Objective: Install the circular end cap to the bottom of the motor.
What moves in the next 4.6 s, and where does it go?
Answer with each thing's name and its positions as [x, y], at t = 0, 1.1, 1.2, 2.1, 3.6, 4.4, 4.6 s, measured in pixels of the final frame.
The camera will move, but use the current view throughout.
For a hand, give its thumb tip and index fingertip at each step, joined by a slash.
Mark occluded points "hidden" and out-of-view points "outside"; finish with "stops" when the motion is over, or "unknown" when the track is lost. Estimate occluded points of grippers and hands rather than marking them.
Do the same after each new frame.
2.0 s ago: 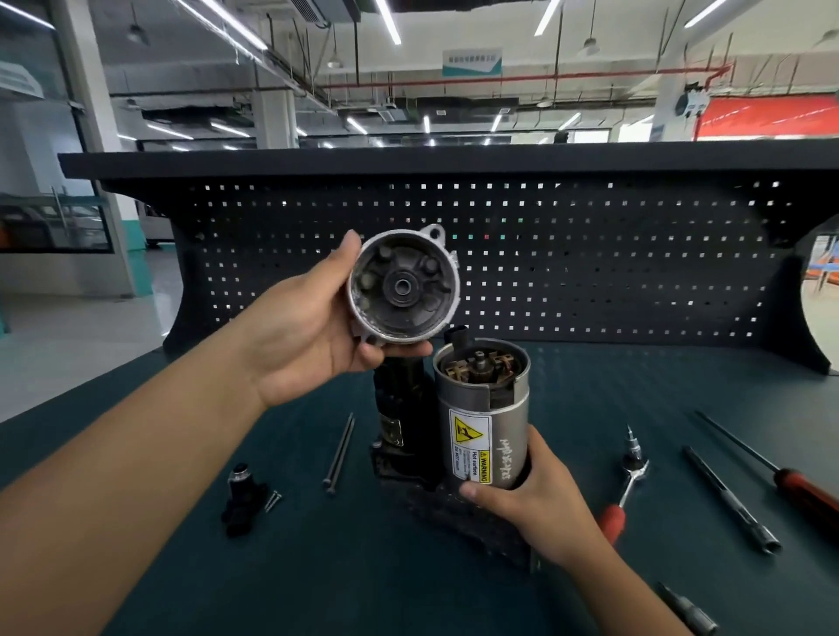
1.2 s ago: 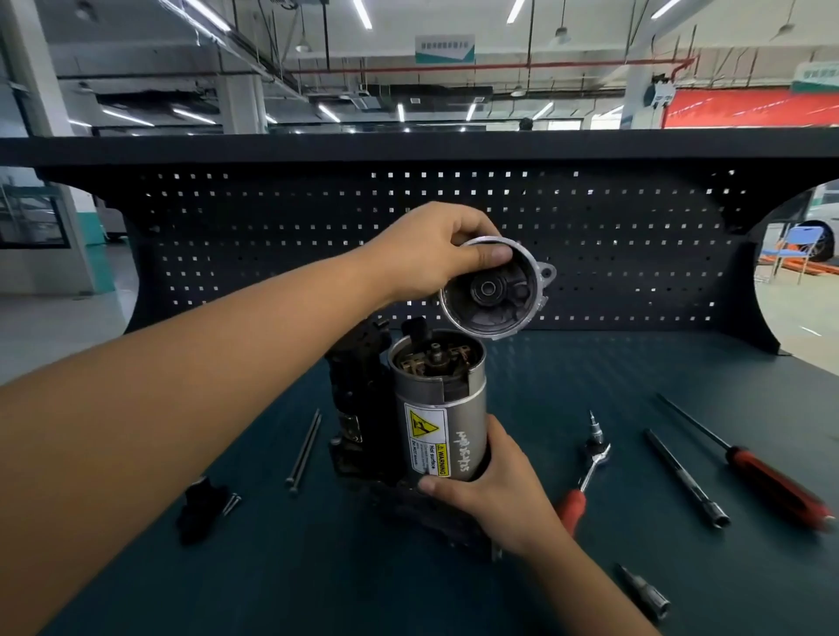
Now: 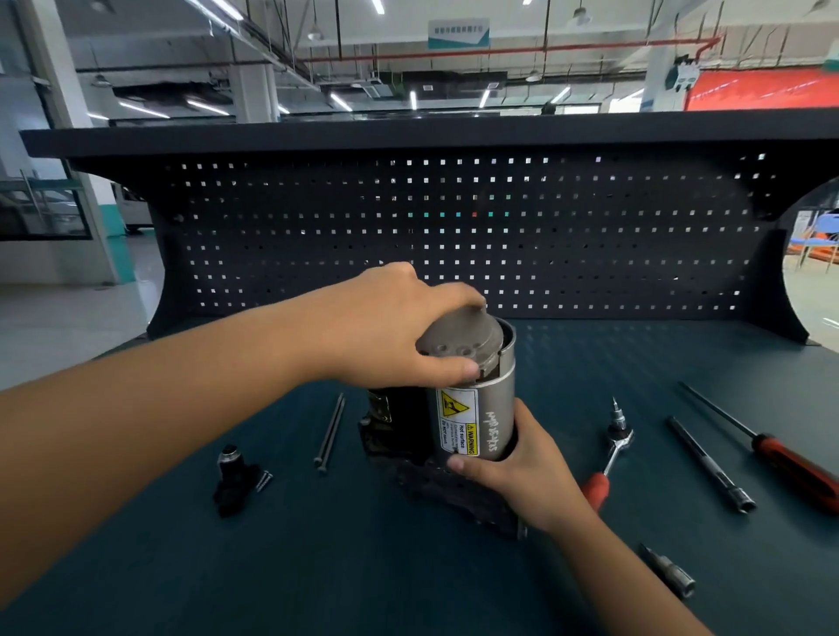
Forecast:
round metal end cap: [463, 336] [473, 321] [475, 322] [490, 326] [457, 317] [468, 325] [468, 325]
compressor motor with warning label: [451, 413] [448, 412] [448, 412] [455, 423] [467, 424] stops
left hand: [483, 374]/[490, 303] [458, 355]/[513, 305] [456, 354]/[516, 307] [485, 420]/[525, 281] [413, 370]/[399, 355] [412, 330]/[445, 319] [410, 329]/[442, 317]
right hand: [445, 463]/[472, 408] [445, 465]/[471, 411] [443, 464]/[471, 410] [448, 466]/[471, 412] [483, 297]/[469, 293] [489, 308]/[471, 306] [492, 306]/[470, 307]

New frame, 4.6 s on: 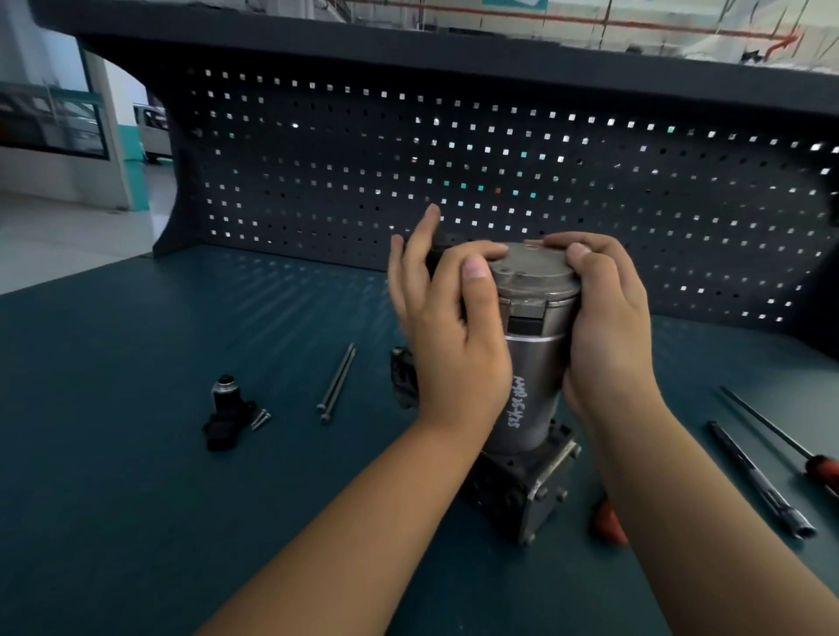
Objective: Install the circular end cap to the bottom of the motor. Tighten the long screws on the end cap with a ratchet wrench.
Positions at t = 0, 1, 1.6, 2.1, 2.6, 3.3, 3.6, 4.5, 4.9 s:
round metal end cap: [531, 271] [552, 269] stops
compressor motor with warning label: [520, 391] [503, 382] stops
long screw: [334, 380] [340, 370] [326, 373] [298, 115] [493, 110] [495, 108] [506, 123] [488, 305] [477, 345]
left hand: [470, 259]/[509, 252] [334, 400]/[322, 397] [316, 384]/[294, 399] outside outside outside outside [520, 187]/[532, 177] [509, 240]/[522, 232]
right hand: [570, 249]/[543, 246] [532, 378]/[528, 332] [539, 379]/[530, 332] stops

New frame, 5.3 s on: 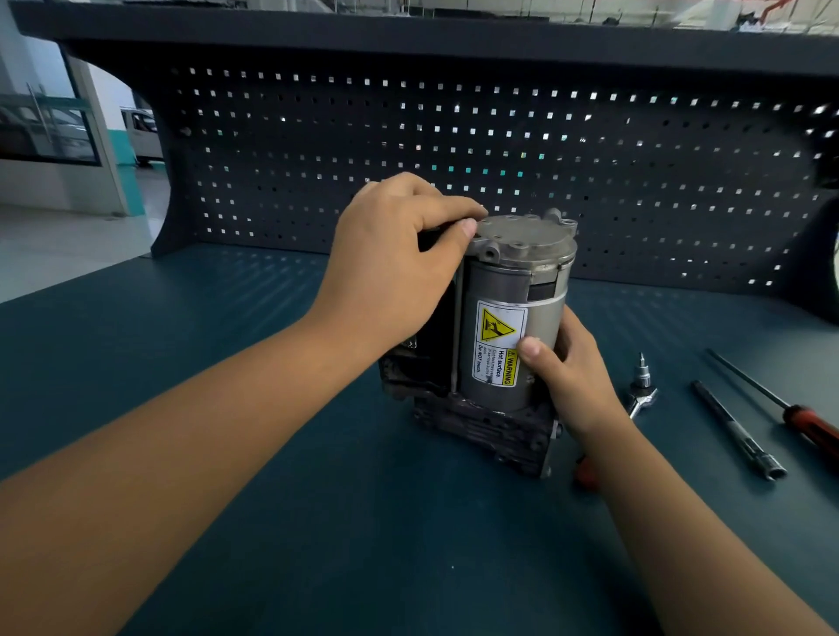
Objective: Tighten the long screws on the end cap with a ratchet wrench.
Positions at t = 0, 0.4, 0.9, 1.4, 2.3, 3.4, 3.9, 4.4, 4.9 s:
compressor motor with warning label: [485, 345] [485, 344] [485, 344] [484, 344] [484, 345] [488, 328] [498, 340] stops
long screw: [458, 315] [458, 310] [457, 307] [457, 309] [463, 310] [481, 314] stops
red-handled ratchet wrench: [632, 413] [632, 413] [632, 413] [632, 413] [632, 413] [632, 413] [624, 424] [755, 221] [695, 130]
left hand: [468, 207]/[488, 192] [453, 335]/[451, 318] [453, 322]/[455, 322] [456, 326]/[457, 325] [481, 207]/[479, 202] [509, 254]/[510, 210] [545, 264]/[532, 212] [536, 266]/[530, 209] [533, 260]/[530, 215]
right hand: [515, 339]/[506, 301] [512, 338]/[504, 298] [513, 338]/[505, 299] [512, 336]/[506, 298] [512, 338]/[504, 298] [513, 319]/[495, 299] [591, 421]/[632, 441] [714, 262]/[722, 252] [681, 203]/[667, 173]

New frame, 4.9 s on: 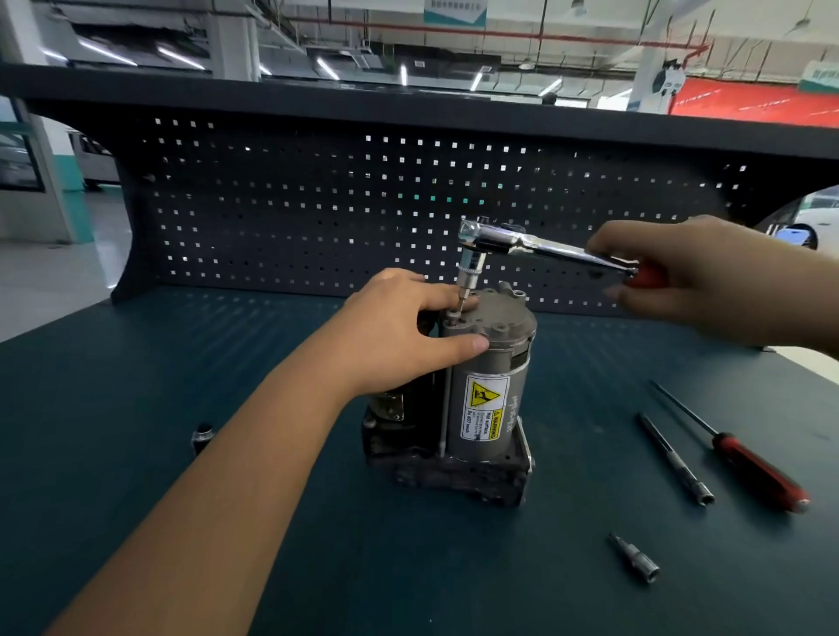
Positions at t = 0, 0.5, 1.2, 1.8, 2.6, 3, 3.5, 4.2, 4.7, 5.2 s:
red-handled ratchet wrench: [603, 261] [599, 261] [552, 358] [636, 289] [644, 299] [589, 362] [579, 226] [646, 309] [653, 314] [617, 325]
left hand: [489, 343]/[485, 294] [484, 331]/[481, 296] [500, 267]/[462, 333] [476, 267]/[461, 303] [482, 263]/[467, 293] [490, 254]/[460, 319] [481, 256]/[471, 297] [471, 262]/[475, 296] [482, 257]/[480, 289] [461, 260]/[466, 300]
right hand: [602, 301]/[589, 278] [592, 288]/[582, 267] [477, 342]/[530, 379] [666, 382]/[664, 359] [668, 313]/[682, 330] [550, 393]/[684, 448] [598, 231]/[582, 210] [654, 335]/[651, 346] [650, 337]/[668, 337] [565, 372]/[620, 362]

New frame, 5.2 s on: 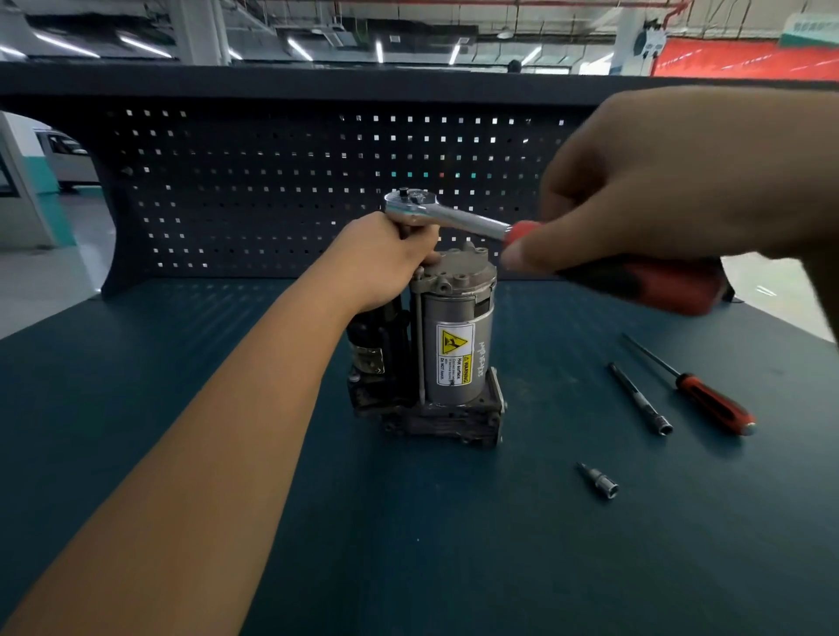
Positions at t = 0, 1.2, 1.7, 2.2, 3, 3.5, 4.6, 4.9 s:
red-handled ratchet wrench: [506, 233] [543, 185] [530, 217] [513, 224] [455, 194] [554, 249] [549, 207] [503, 207]
left hand: [425, 222]/[433, 258] [432, 216]/[440, 254] [443, 213]/[448, 249] [438, 213]/[442, 261] [436, 216]/[424, 260] [445, 221]/[420, 277] [445, 215]/[419, 270] [429, 221]/[421, 266]
right hand: [483, 284]/[542, 283] [520, 195]/[558, 206] [519, 227]/[594, 239] [507, 243]/[549, 248] [474, 188]/[469, 190] [469, 202]/[473, 207] [481, 170]/[503, 195] [429, 166]/[458, 206]

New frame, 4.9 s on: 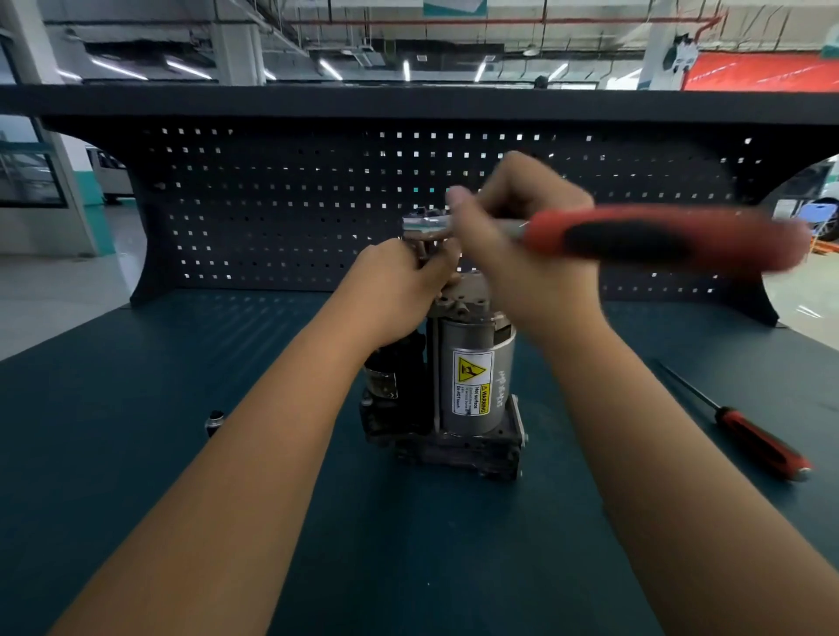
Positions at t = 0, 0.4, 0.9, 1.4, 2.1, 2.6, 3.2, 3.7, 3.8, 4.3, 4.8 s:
red-handled ratchet wrench: [527, 232] [547, 214] [566, 209] [580, 238] [585, 234] [588, 233] [582, 236] [532, 258] [494, 268] [557, 235] [472, 288]
left hand: [447, 243]/[438, 289] [464, 241]/[454, 276] [462, 231]/[439, 281] [453, 234]/[444, 286] [446, 231]/[462, 285] [430, 238]/[453, 251] [428, 242]/[452, 235] [429, 245]/[461, 249] [441, 246]/[451, 272] [450, 241]/[446, 289] [434, 259]/[422, 292]
right hand: [447, 188]/[477, 230] [474, 166]/[499, 208] [500, 185]/[530, 216] [519, 203]/[540, 239] [522, 198]/[546, 236] [526, 195]/[544, 230] [516, 202]/[534, 235] [464, 216]/[488, 251] [432, 226]/[459, 250] [478, 190]/[496, 233] [451, 251]/[461, 257]

